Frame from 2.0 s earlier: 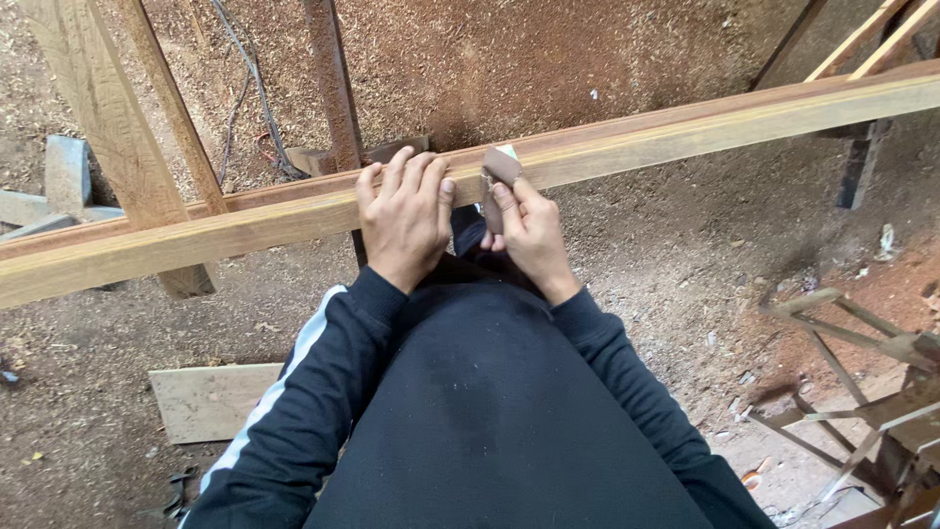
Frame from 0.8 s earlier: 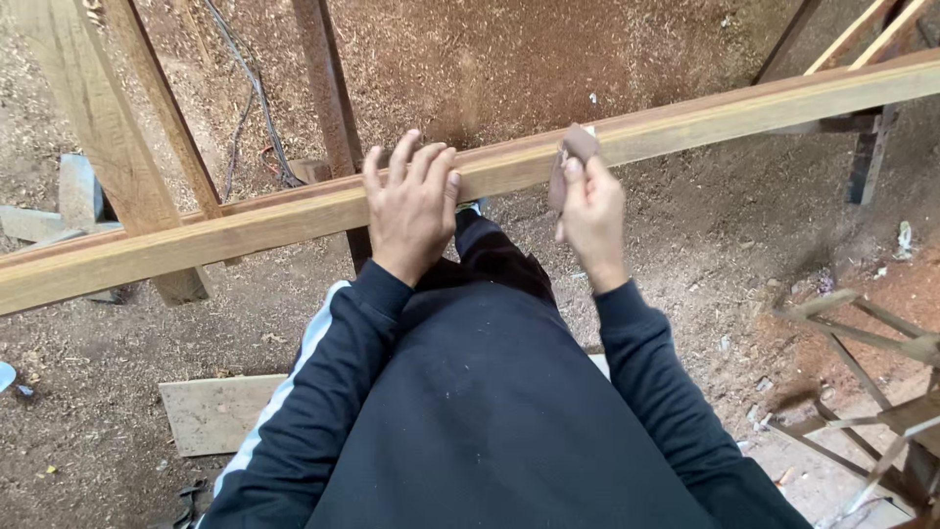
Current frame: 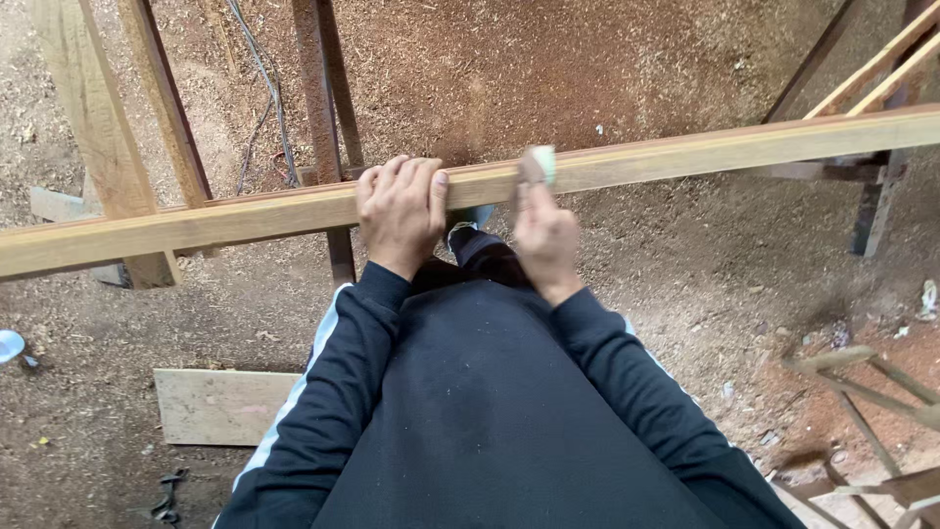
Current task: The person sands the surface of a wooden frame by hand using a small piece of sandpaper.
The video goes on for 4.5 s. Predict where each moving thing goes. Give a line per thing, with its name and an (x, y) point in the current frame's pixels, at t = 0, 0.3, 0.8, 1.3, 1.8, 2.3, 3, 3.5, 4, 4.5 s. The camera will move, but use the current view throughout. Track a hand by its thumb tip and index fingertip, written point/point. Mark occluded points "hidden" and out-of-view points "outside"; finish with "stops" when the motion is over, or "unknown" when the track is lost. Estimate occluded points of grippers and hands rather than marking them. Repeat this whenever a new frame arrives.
folded brown and green sandpaper: (536, 172) (559, 160) (526, 161) (545, 159) (527, 164) (533, 162) (559, 164) (561, 158) (584, 174) (558, 186)
left hand: (442, 171)/(437, 161) (443, 168)/(433, 146) (465, 173)/(457, 145) (459, 176)/(454, 148) (477, 183)/(475, 147) (500, 180)/(496, 146) (510, 173)/(505, 150) (509, 178)/(506, 141) (519, 201)/(517, 163) (518, 204)/(516, 166)
right hand: (522, 189)/(516, 185) (545, 184)/(541, 161) (515, 183)/(514, 165) (530, 186)/(530, 176) (514, 182)/(514, 191) (519, 185)/(519, 191) (544, 189)/(539, 196) (548, 177)/(542, 188) (571, 195)/(561, 182) (546, 208)/(538, 194)

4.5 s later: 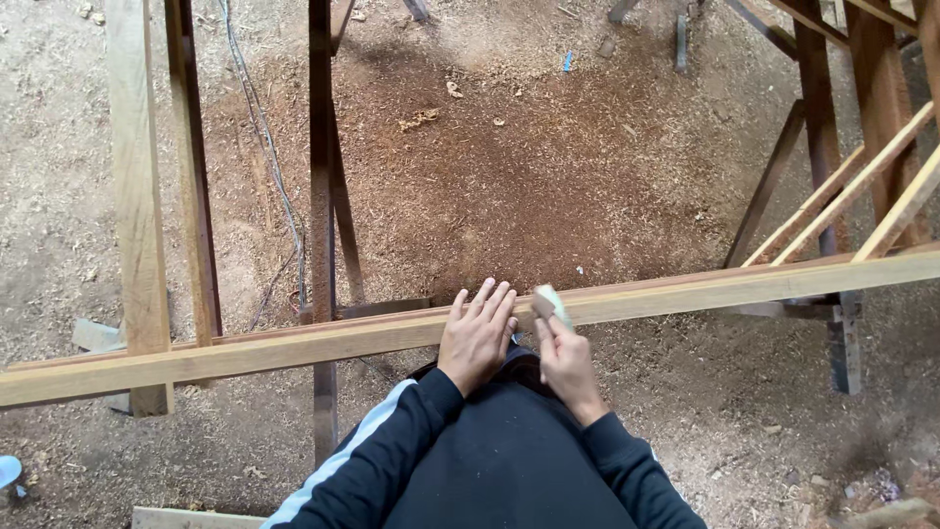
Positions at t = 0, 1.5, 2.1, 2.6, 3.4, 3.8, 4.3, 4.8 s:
folded brown and green sandpaper: (548, 306) (609, 304) (603, 300) (625, 301) (614, 300) (621, 303) (609, 304) (614, 300)
left hand: (514, 321)/(511, 290) (578, 324)/(569, 287) (594, 310)/(584, 278) (591, 317)/(584, 286) (588, 317)/(581, 293) (589, 321)/(583, 297) (587, 321)/(581, 299) (582, 316)/(578, 290)
right hand: (539, 325)/(532, 313) (601, 321)/(590, 328) (600, 322)/(592, 318) (617, 320)/(607, 320) (608, 316)/(602, 314) (611, 317)/(604, 326) stops

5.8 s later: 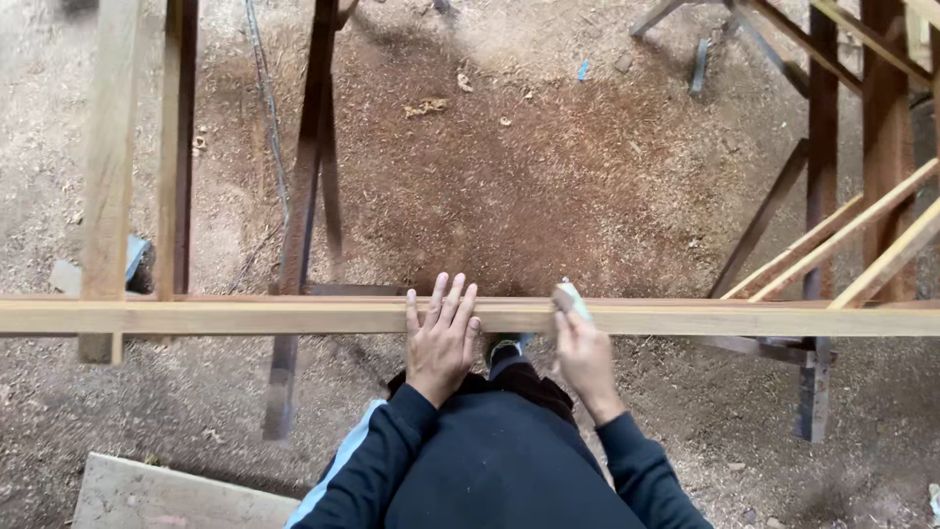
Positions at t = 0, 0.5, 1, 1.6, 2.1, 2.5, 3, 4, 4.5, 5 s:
folded brown and green sandpaper: (568, 301) (505, 304) (455, 299) (487, 286) (440, 284) (428, 287) (422, 293) (463, 292) (399, 295) (395, 288)
left hand: (476, 319)/(471, 283) (439, 318)/(436, 284) (411, 313)/(405, 281) (374, 303)/(371, 274) (380, 301)/(380, 268) (373, 302)/(372, 269) (386, 305)/(387, 275) (370, 309)/(370, 276) (365, 304)/(364, 274) (355, 298)/(354, 278)
right hand: (560, 316)/(554, 294) (492, 318)/(486, 325) (442, 320)/(439, 312) (477, 299)/(473, 287) (427, 302)/(428, 290) (413, 304)/(409, 301) (408, 310)/(408, 302) (451, 305)/(451, 292) (382, 309)/(383, 314) (385, 306)/(381, 303)

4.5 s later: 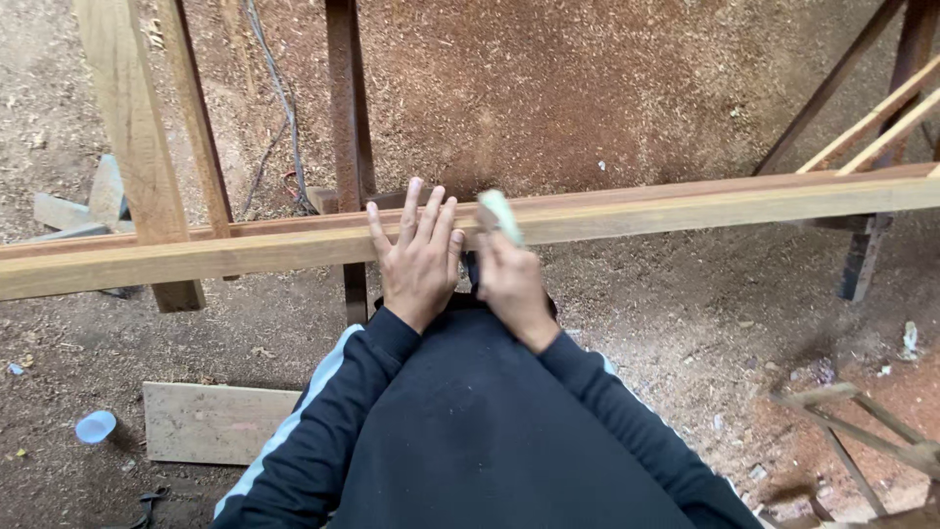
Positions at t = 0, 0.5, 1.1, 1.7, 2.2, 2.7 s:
folded brown and green sandpaper: (496, 217) (488, 210) (560, 197) (535, 200) (527, 213) (585, 217)
left hand: (459, 231)/(450, 197) (450, 225)/(442, 202) (501, 208)/(489, 184) (477, 209)/(470, 191) (480, 216)/(470, 189) (528, 234)/(516, 201)
right hand: (482, 236)/(478, 240) (481, 231)/(471, 228) (556, 223)/(550, 194) (522, 227)/(512, 225) (519, 238)/(510, 216) (575, 239)/(562, 231)

